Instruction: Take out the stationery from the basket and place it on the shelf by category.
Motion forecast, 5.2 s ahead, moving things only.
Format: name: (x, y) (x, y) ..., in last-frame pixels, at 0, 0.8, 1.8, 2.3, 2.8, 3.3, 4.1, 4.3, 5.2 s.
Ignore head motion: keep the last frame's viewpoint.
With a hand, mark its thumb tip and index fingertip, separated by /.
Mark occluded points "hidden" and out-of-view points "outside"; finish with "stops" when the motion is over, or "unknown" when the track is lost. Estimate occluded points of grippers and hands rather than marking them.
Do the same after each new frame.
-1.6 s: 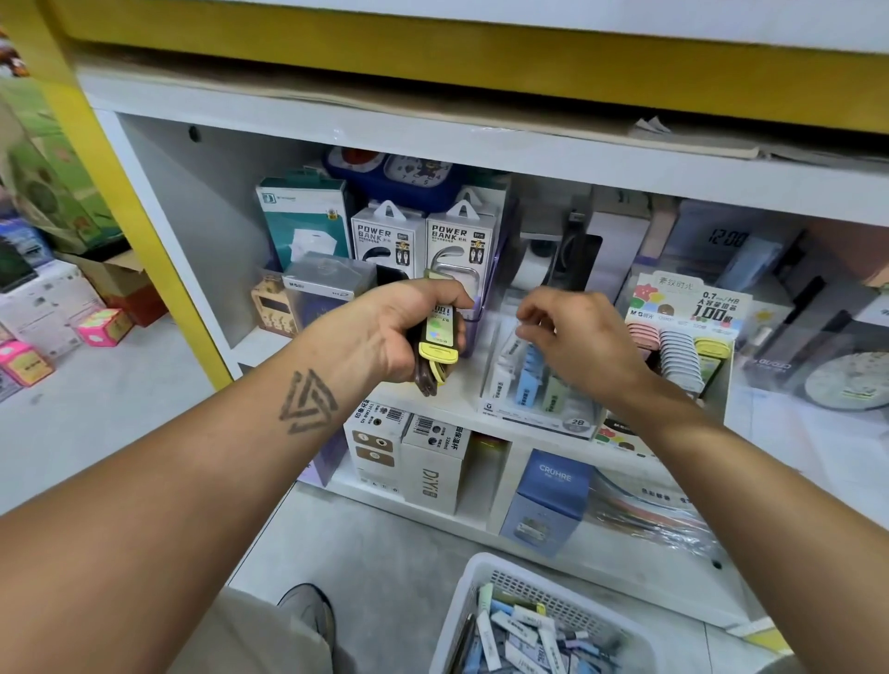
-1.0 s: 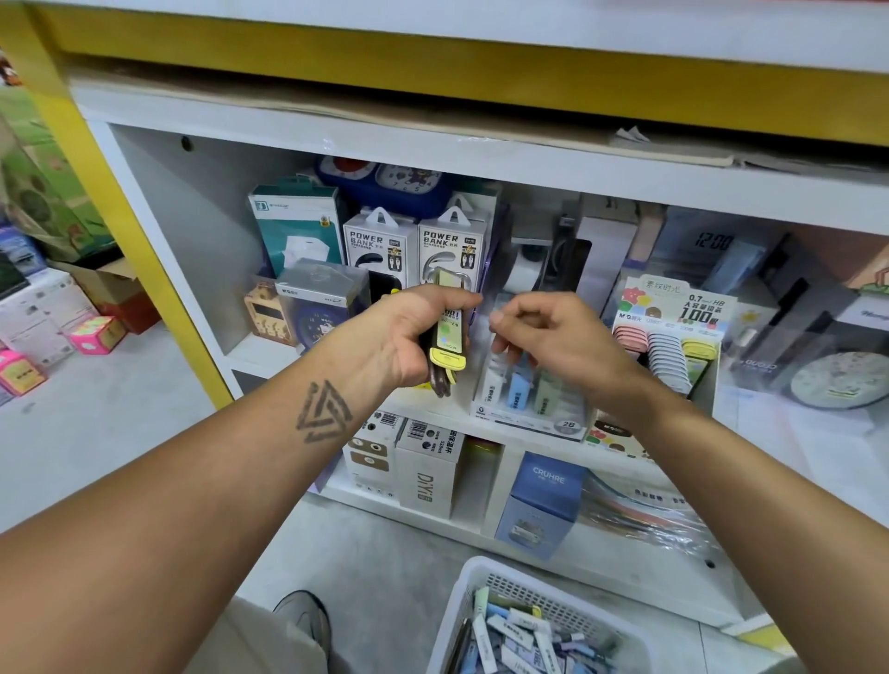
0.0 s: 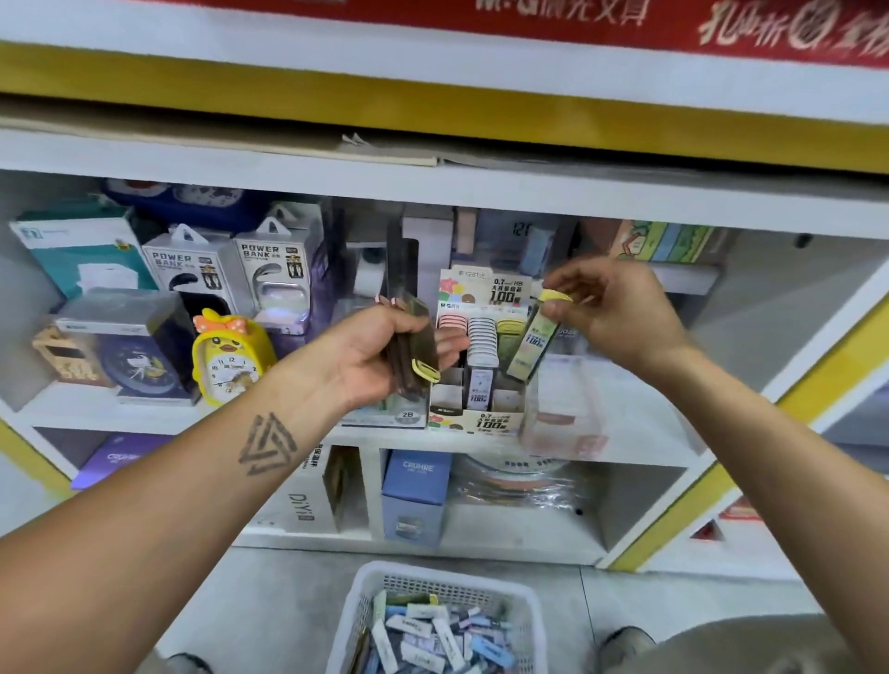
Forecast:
yellow-capped pencil lead case: (535, 338) (510, 339) hidden hidden hidden hidden hidden hidden hidden
yellow-capped pencil lead case: (420, 343) (437, 328) (518, 340) (518, 325) (508, 346) hidden hidden hidden hidden
pink-capped pencil lead case: (401, 350) (413, 348) (421, 347) (432, 355) (440, 361) (445, 360) (450, 331) (446, 337) hidden
pink-capped pencil lead case: hidden (398, 352) (406, 350) (405, 358) (409, 361) (410, 365) (360, 362) (371, 368) (402, 347)
left hand: (433, 332)/(456, 336) (437, 325)/(449, 321) (437, 313)/(447, 324) (429, 328)/(444, 336) (436, 328)/(453, 336) (440, 329)/(452, 337) (370, 318)/(372, 330) (376, 331)/(382, 338) (387, 316)/(379, 306)
right hand: (543, 307)/(545, 290) (498, 339)/(476, 309) (529, 308)/(522, 301) (535, 293)/(535, 286) (524, 327)/(512, 328) (473, 340)/(442, 303) (449, 307)/(448, 295) (444, 312)/(446, 305) (424, 333)/(420, 329)

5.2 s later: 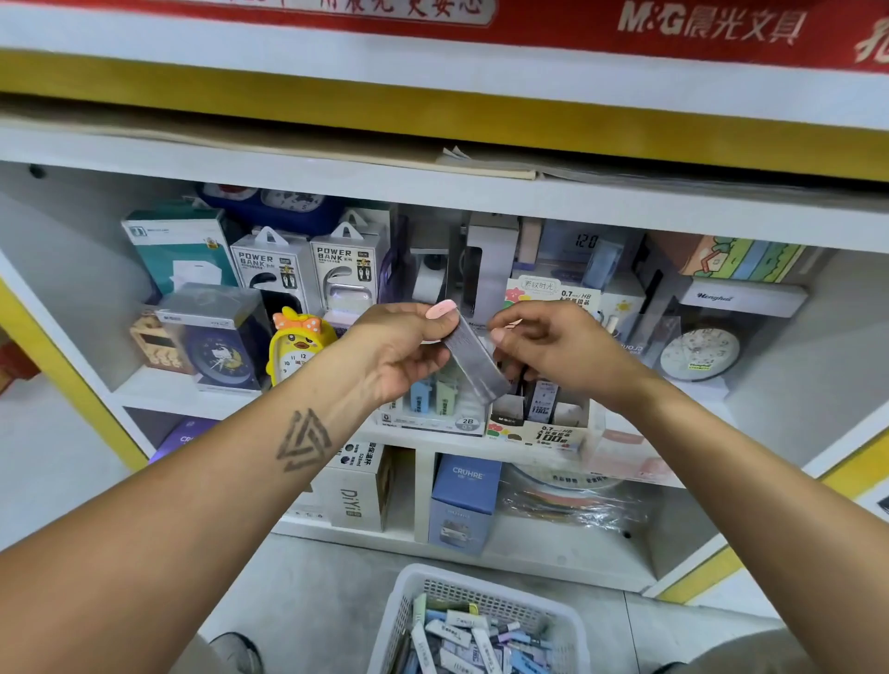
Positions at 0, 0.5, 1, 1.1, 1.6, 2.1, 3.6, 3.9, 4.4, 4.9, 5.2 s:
pink-capped pencil lead case: (469, 354) (487, 368) (519, 335) (522, 343) (515, 354) (508, 366) hidden hidden hidden hidden hidden
white plastic basket of stationery: (481, 635) (481, 635) (481, 635) (481, 635) (481, 635) (481, 635) (481, 635) (481, 635) outside outside outside
left hand: (457, 323)/(449, 313) (496, 340)/(508, 321) (482, 347)/(490, 357) (475, 372)/(486, 375) (490, 419)/(505, 417) (484, 419)/(505, 415) outside outside outside outside outside
right hand: (494, 342)/(489, 338) (513, 351)/(495, 316) (551, 319)/(543, 298) (543, 323)/(541, 300) (522, 330)/(524, 325) (534, 339)/(519, 337) outside outside (567, 672)/(572, 634) (576, 669)/(584, 617) (574, 668)/(580, 621)

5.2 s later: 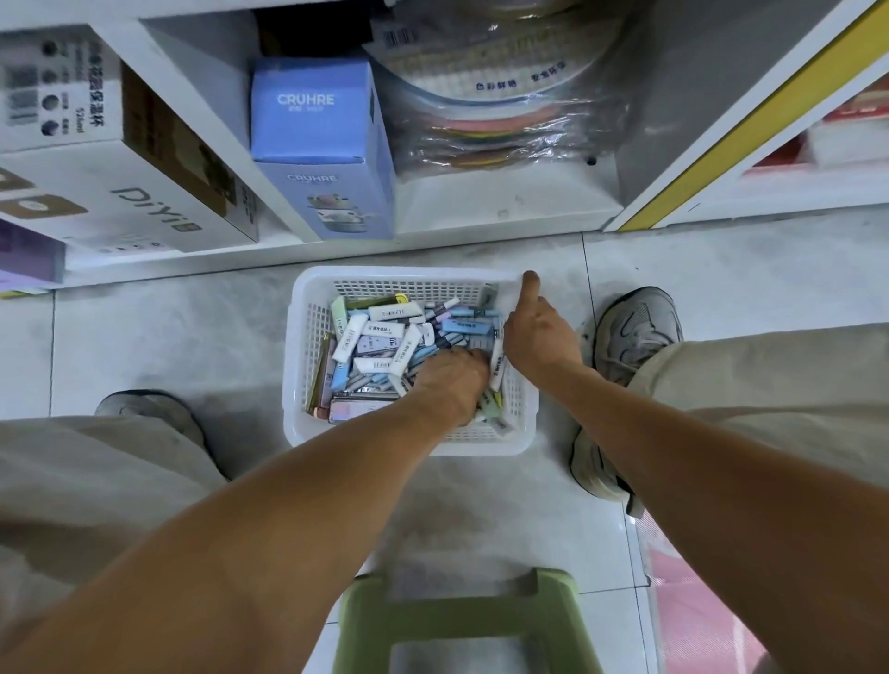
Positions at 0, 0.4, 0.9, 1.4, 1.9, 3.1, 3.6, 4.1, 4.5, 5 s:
white plastic basket of stationery: (413, 360) (411, 359) (411, 362) (396, 338) stops
yellow-capped pencil lead case: hidden hidden (421, 383) (414, 339) (432, 300) hidden hidden hidden hidden hidden
yellow-capped pencil lead case: hidden hidden (393, 424) (404, 404) (421, 386) hidden hidden hidden hidden hidden
yellow-capped pencil lead case: hidden hidden (426, 325) (381, 287) (341, 263) hidden hidden hidden hidden hidden
left hand: (459, 399)/(470, 362) (457, 398)/(472, 383) (440, 377)/(435, 344) (429, 327)/(416, 302) (409, 324)/(401, 285) unknown
right hand: (522, 321)/(529, 276) (521, 319)/(527, 280) (517, 303)/(516, 272) (396, 362)/(401, 345) (417, 335)/(415, 324) unknown

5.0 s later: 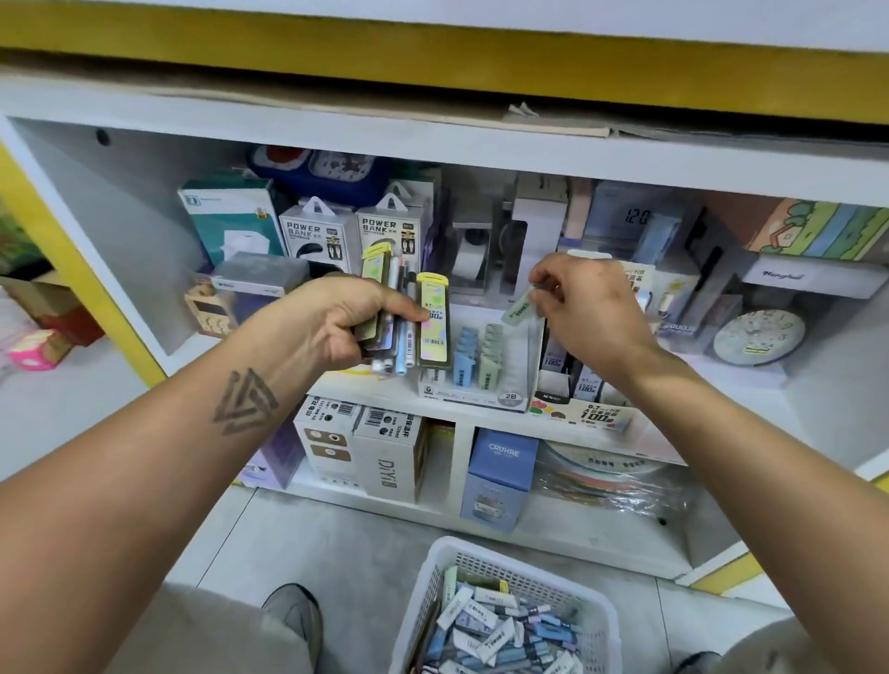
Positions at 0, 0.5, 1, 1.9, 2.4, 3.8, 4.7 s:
yellow-capped pencil lead case: (433, 320) (431, 327) (434, 328) (666, 324) (631, 355) (640, 355) hidden
yellow-capped pencil lead case: (371, 286) (372, 292) (375, 292) (517, 311) (543, 333) (619, 289) (637, 353)
pale green eraser: (521, 308) (494, 331) (494, 334) hidden hidden hidden hidden
blue mechanical pencil: (403, 333) (403, 342) (405, 345) (543, 360) (567, 385) (561, 400) (562, 382)
left hand: (422, 332)/(420, 320) (422, 338)/(424, 327) (427, 339)/(431, 326) (560, 351)/(567, 348) (587, 381)/(595, 371) (582, 396)/(599, 379) (577, 387)/(598, 369)
right hand: (534, 286)/(530, 283) (510, 310)/(503, 313) (513, 317)/(496, 317) (675, 292)/(680, 280) (643, 332)/(638, 332) (655, 253)/(646, 255) (652, 322)/(646, 324)

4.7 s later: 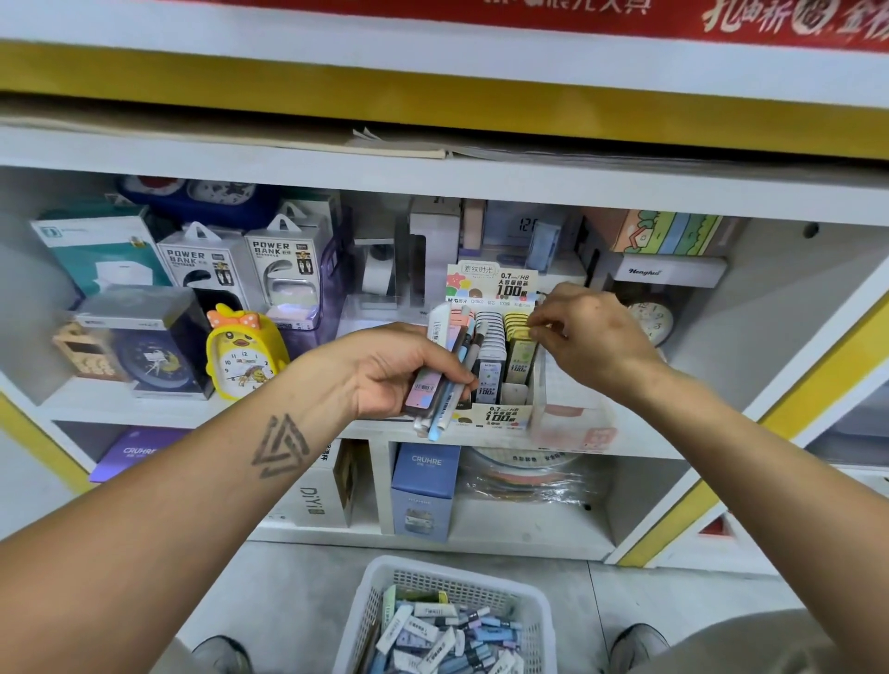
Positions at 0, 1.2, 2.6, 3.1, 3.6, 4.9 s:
white eraser: hidden (509, 305) (346, 341) (341, 354) hidden hidden
grey mechanical pencil: (460, 379) (422, 348) (272, 334) (272, 344) (358, 361) (567, 333)
blue mechanical pencil: (449, 389) (410, 364) (257, 352) (255, 362) (336, 367) (503, 367)
pink lead case and pencil bunch: (429, 375) (388, 347) (234, 339) (233, 346) (314, 356) (468, 349)
left hand: (464, 392)/(480, 373) (423, 364)/(436, 346) (273, 347)/(281, 325) (274, 357)/(280, 340) (351, 367)/(373, 346) (508, 365)/(517, 345)
right hand: (534, 323)/(530, 326) (535, 300)/(532, 285) (362, 322)/(354, 314) (355, 337)/(340, 338) (363, 304)/(360, 297) (590, 305)/(593, 301)

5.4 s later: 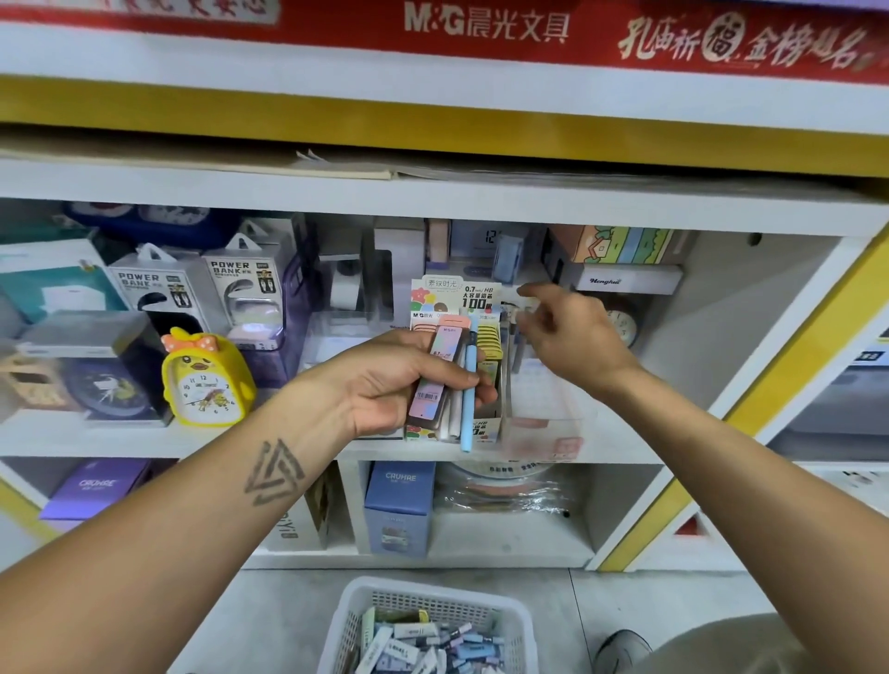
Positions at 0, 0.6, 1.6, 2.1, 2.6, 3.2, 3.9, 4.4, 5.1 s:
blue mechanical pencil: (469, 389) (549, 342) (531, 342) (533, 337) stops
white eraser: hidden hidden (465, 386) (425, 357) (359, 340) (318, 356) (316, 330) (313, 364) (303, 370)
pink lead case and pencil bunch: (435, 375) (448, 372) (434, 365) (376, 332) (260, 336) (199, 356) (181, 359) (176, 361) (192, 352)
left hand: (474, 393)/(491, 368) (488, 393)/(501, 368) (469, 385)/(489, 369) (411, 350)/(419, 325) (298, 338)/(300, 321) (234, 359)/(229, 335) (216, 361)/(212, 341) (210, 361)/(208, 339) (221, 350)/(239, 329)
right hand: (521, 313)/(518, 298) (579, 280)/(574, 278) (550, 318)/(540, 309) (420, 355)/(437, 328) (381, 361)/(366, 337) (347, 363)/(329, 344) (330, 320)/(324, 302) (325, 349)/(315, 339) (305, 345)/(290, 351)

